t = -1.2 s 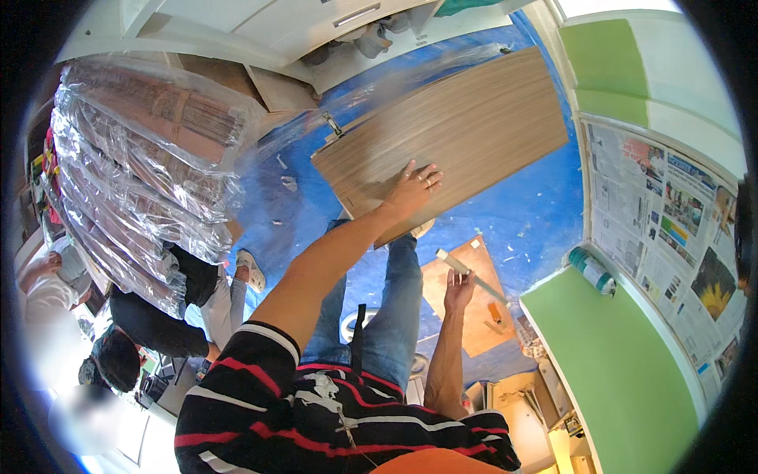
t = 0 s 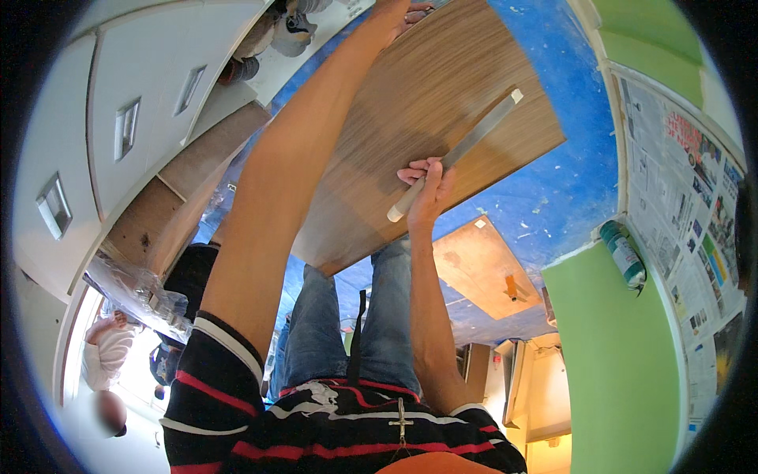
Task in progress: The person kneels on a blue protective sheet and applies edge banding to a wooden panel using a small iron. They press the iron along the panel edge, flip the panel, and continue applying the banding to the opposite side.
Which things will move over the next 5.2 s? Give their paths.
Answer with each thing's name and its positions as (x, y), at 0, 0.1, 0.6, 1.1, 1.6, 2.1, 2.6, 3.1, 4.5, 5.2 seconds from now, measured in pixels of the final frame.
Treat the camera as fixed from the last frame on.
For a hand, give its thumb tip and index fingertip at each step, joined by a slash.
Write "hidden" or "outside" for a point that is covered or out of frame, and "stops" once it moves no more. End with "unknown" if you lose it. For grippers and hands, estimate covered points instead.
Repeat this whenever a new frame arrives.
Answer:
brown wood-grain panel with hinges: (420, 133) (421, 132) (421, 130) (419, 128) (406, 143) (398, 153) (400, 155) (396, 156) (410, 129) (408, 129)
long flat metal file: (457, 153) (455, 152) (454, 152) (452, 152) (454, 151) (467, 213) (469, 213) (468, 210) (455, 205) (456, 203)
left hand: outside outside outside outside (342, 43)/(349, 44) (326, 103)/(325, 107) (331, 105)/(328, 108) (332, 109)/(326, 98) outside outside
right hand: (438, 163)/(429, 162) (437, 162)/(428, 161) (435, 161)/(426, 161) (434, 160)/(424, 160) (438, 163)/(427, 164) (458, 207)/(456, 203) (450, 205)/(456, 206) (454, 201)/(461, 200) (440, 206)/(443, 197) (439, 204)/(442, 196)

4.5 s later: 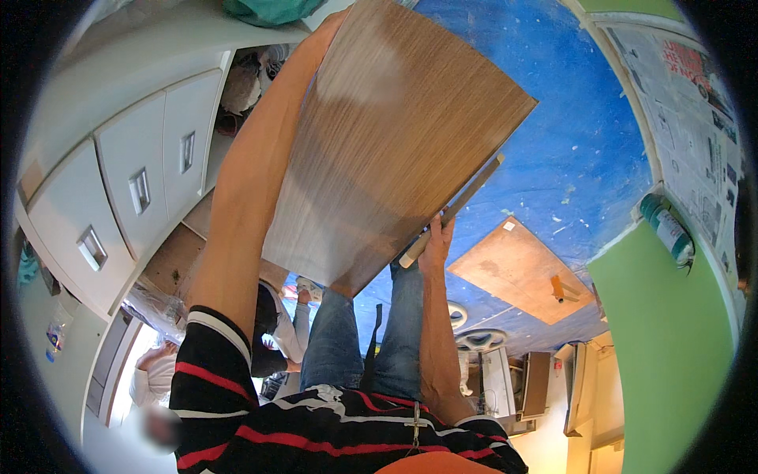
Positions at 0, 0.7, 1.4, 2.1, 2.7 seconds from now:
brown wood-grain panel with hinges: (385, 145) (383, 145) (375, 155) (386, 151) (397, 161)
long flat metal file: (454, 210) (455, 208) (593, 133) (467, 12) (494, 38)
left hand: (355, 0)/(356, 11) outside/(316, 3) (314, 23)/(330, 30) (344, 14)/(343, 8) (381, 23)/(375, 25)
right hand: (437, 214)/(441, 204) (436, 212)/(440, 203) (555, 152)/(561, 143) (485, 54)/(490, 53) (505, 80)/(512, 75)

